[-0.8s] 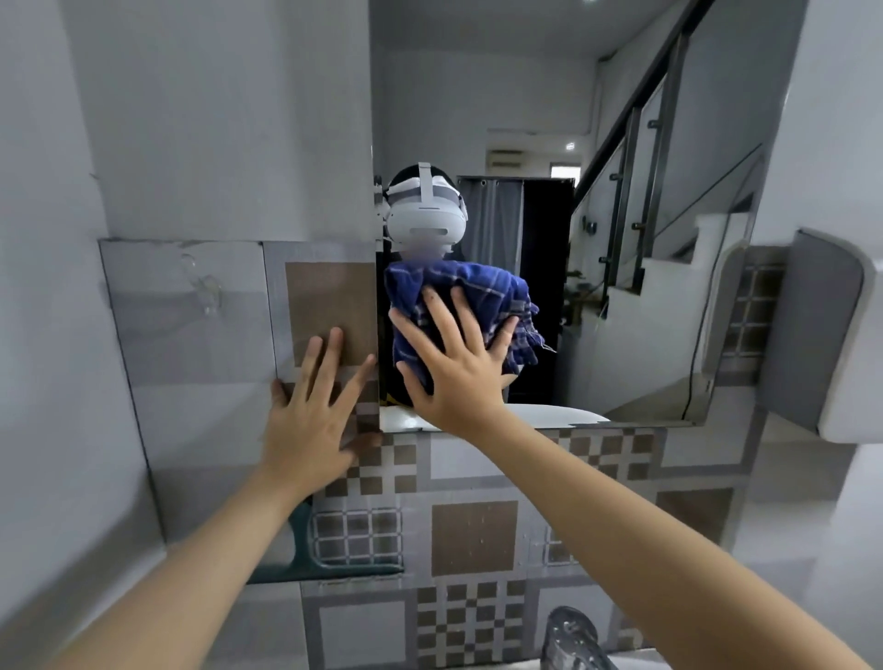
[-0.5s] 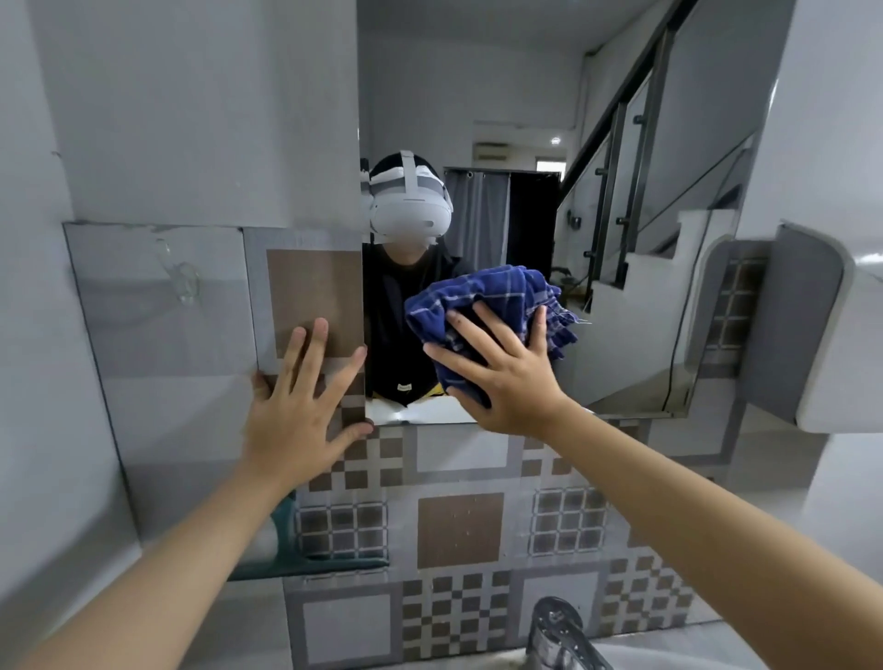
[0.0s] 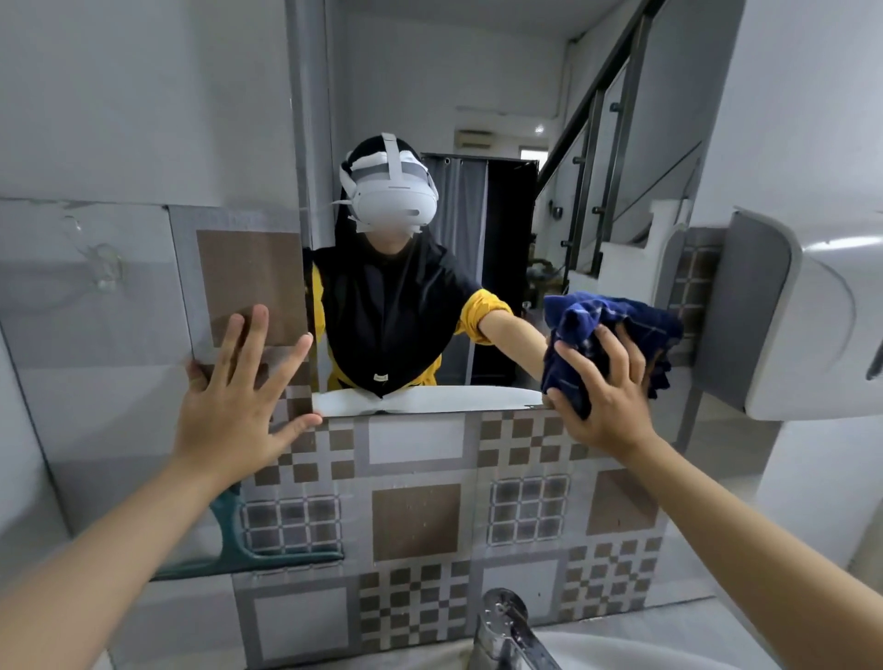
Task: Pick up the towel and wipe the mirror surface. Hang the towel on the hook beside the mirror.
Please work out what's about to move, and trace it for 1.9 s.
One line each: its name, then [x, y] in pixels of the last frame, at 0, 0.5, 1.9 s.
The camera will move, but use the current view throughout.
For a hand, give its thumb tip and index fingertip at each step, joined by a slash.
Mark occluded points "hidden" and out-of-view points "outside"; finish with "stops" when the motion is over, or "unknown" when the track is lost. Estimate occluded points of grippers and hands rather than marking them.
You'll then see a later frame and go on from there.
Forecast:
blue plaid towel: [607, 348] [506, 386] [65, 400]
left hand: [324, 418]/[306, 335] [319, 415]/[300, 333] outside/[24, 318]
right hand: [553, 380]/[566, 336] [446, 390]/[486, 359] [150, 338]/[93, 337]

